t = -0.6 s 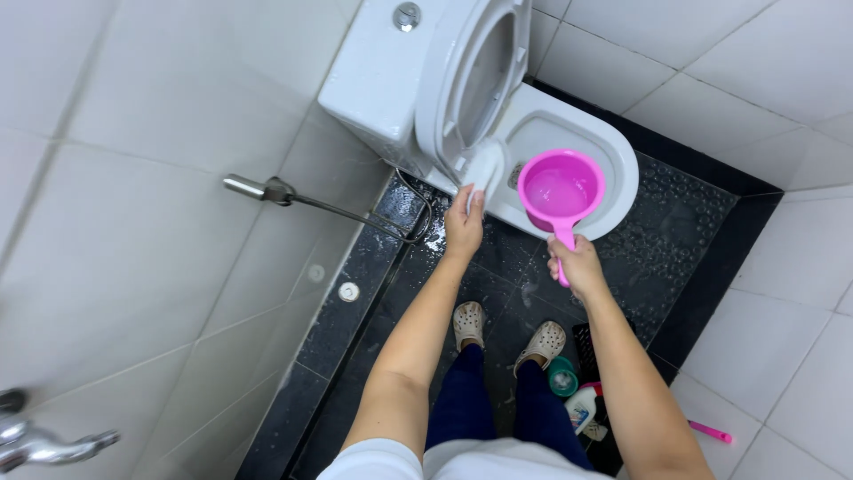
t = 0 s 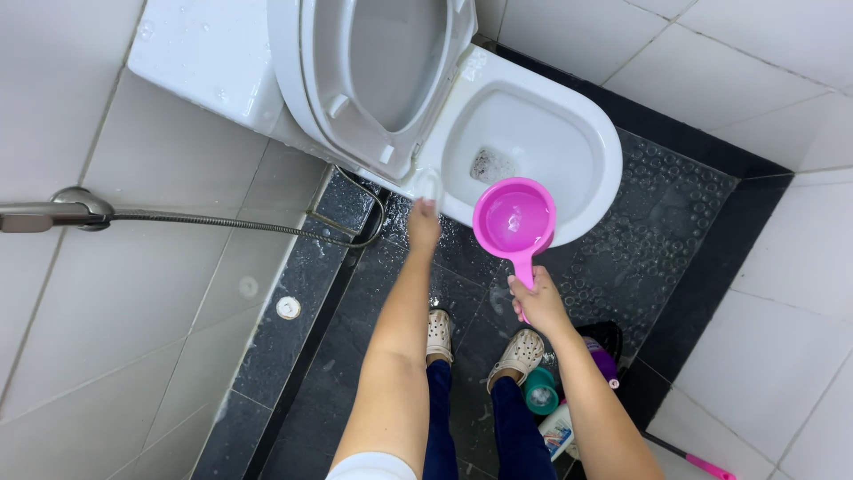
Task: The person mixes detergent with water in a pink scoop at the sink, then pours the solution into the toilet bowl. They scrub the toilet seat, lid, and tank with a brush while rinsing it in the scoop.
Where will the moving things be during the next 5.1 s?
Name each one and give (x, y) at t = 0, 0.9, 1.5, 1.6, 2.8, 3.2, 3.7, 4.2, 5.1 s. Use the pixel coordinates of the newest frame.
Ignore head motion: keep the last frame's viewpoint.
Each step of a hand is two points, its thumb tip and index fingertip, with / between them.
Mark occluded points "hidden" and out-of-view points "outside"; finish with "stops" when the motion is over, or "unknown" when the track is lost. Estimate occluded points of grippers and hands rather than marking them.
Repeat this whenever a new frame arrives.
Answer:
pink plastic scoop: (514, 224) (539, 214) (630, 239) (645, 236) (619, 116) (552, 101) (542, 111) (535, 147) (620, 238)
white scrub brush: (426, 192) (491, 207) (554, 214) (580, 218) (506, 69) (479, 71) (480, 83) (440, 151) (523, 210)
left hand: (426, 200)/(426, 200) (487, 206)/(483, 202) (557, 224)/(550, 219) (579, 223)/(573, 218) (523, 75)/(513, 75) (485, 75)/(476, 75) (489, 89)/(482, 86) (449, 155)/(443, 152) (531, 216)/(522, 212)
right hand: (510, 278)/(518, 276) (525, 263)/(540, 261) (611, 282)/(617, 287) (627, 277)/(630, 285) (616, 155)/(609, 170) (555, 140)/(551, 155) (548, 150)/(544, 166) (547, 186)/(541, 202) (623, 277)/(613, 287)

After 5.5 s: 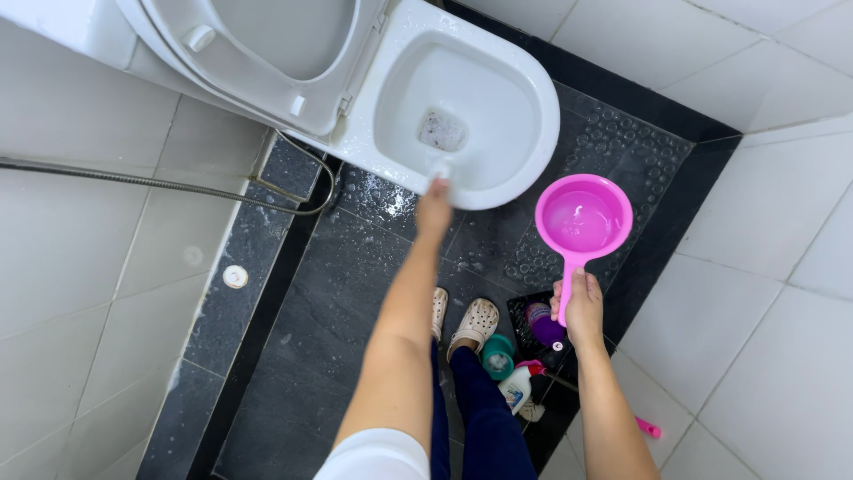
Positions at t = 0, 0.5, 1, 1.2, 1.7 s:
pink plastic scoop: (582, 224) (505, 196) (425, 177) (423, 178) (440, 206)
white scrub brush: (441, 176) (396, 167) (362, 119) (375, 97) (381, 179)
left hand: (445, 179)/(439, 176) (399, 176)/(397, 169) (372, 123)/(371, 115) (383, 107)/(383, 98) (385, 181)/(387, 173)
right hand: (579, 268)/(566, 277) (508, 245)/(497, 257) (427, 221)/(420, 235) (424, 224)/(416, 238) (424, 256)/(430, 270)

